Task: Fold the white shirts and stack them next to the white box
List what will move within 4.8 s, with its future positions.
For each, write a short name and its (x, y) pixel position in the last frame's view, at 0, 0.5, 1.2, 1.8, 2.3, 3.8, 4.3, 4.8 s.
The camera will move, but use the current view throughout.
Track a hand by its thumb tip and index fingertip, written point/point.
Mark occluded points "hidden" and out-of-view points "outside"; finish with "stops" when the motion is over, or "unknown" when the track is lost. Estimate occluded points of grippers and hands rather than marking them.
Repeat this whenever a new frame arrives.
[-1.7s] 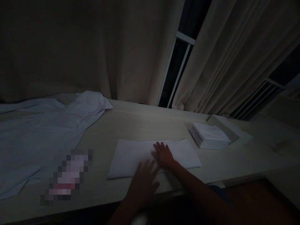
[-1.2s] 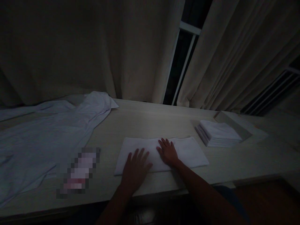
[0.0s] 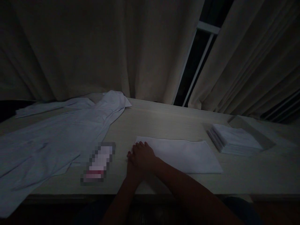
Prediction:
folded white shirt: (174, 156) (174, 156) (174, 156) (174, 156) (174, 156) (182, 178) (191, 190) (180, 163)
left hand: (147, 160)/(147, 148) (149, 157)/(149, 144) (152, 156)/(147, 145) (153, 156)/(146, 145) (153, 160)/(150, 147) (121, 197)/(136, 181) (124, 185)/(127, 173) (143, 144)/(138, 144)
right hand: (129, 155)/(132, 149) (128, 150)/(133, 140) (146, 142)/(146, 138) (148, 140)/(149, 133) (162, 166)/(161, 154) (226, 194)/(217, 183) (245, 189)/(239, 183) (213, 151)/(213, 149)

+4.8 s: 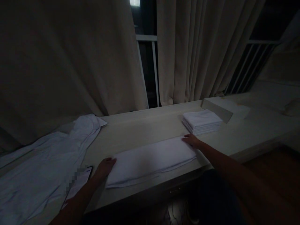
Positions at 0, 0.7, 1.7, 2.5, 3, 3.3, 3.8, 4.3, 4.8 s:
left hand: (116, 157)/(113, 158) (110, 180)/(107, 176) (114, 178)/(111, 182) (112, 180)/(110, 184) (112, 180)/(110, 183) (111, 176)/(108, 177) (148, 154)/(147, 147) (132, 162)/(124, 153) (143, 166)/(138, 155)
right hand: (182, 138)/(184, 136) (195, 155)/(194, 151) (196, 158)/(195, 151) (195, 158)/(192, 157) (193, 157)/(194, 158) (193, 152)/(192, 149) (149, 153)/(150, 146) (177, 146)/(181, 139) (169, 150)/(172, 141)

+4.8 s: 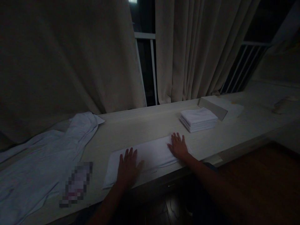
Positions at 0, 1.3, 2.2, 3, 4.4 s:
folded white shirt: (149, 159) (149, 159) (149, 159) (154, 153) (144, 169)
left hand: (142, 161)/(137, 151) (137, 152)/(134, 146) (153, 155)/(152, 146) (159, 149)/(155, 142) (131, 170)/(131, 169)
right hand: (167, 146)/(170, 137) (149, 149)/(150, 142) unknown

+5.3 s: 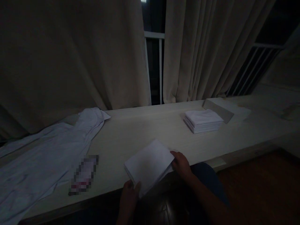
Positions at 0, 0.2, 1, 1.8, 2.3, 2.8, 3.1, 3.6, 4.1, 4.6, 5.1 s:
folded white shirt: (149, 166) (150, 165) (158, 160) (159, 161) (159, 161) (160, 161) (160, 162) (161, 162) (162, 159) stops
right hand: (175, 161)/(171, 152) (176, 160)/(172, 153) (184, 159)/(181, 150) (169, 159)/(169, 149) (162, 133)/(164, 138) (162, 137)/(166, 139) (165, 144)/(168, 142) (166, 144)/(167, 140) (172, 138)/(171, 139) stops

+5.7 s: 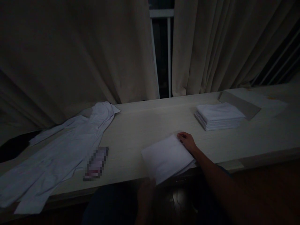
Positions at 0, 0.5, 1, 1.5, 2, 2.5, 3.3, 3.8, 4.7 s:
folded white shirt: (168, 157) (167, 159) (167, 166) (167, 168) (164, 166) (155, 127) (159, 142) (160, 143) (162, 143)
left hand: (157, 178)/(158, 181) (155, 179)/(153, 183) (151, 186)/(145, 171) (148, 179)/(149, 173) (146, 168)/(145, 164) (141, 136)/(140, 131) (142, 152)/(139, 150) (145, 158)/(146, 156) (153, 151)/(154, 148)
right hand: (178, 135)/(178, 136) (174, 141)/(175, 136) (174, 146)/(177, 139) (174, 145)/(177, 141) (174, 145)/(176, 143) (178, 126)/(174, 121) (180, 152)/(179, 142) (182, 150)/(181, 145) (181, 151)/(181, 142)

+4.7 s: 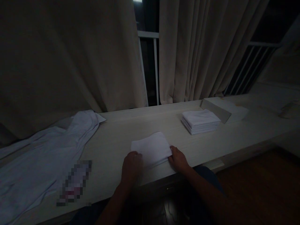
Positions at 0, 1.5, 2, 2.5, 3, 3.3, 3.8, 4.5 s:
folded white shirt: (151, 151) (150, 153) (150, 153) (150, 153) (152, 152) (152, 157) stops
left hand: (142, 159)/(144, 156) (151, 153)/(140, 146) (151, 153)/(141, 145) unknown
right hand: (171, 156)/(170, 148) (153, 147)/(156, 139) (151, 142)/(158, 135) (152, 146)/(154, 137) (153, 154)/(154, 144) (153, 159)/(156, 147) (156, 149)/(161, 141) (156, 149)/(162, 141)

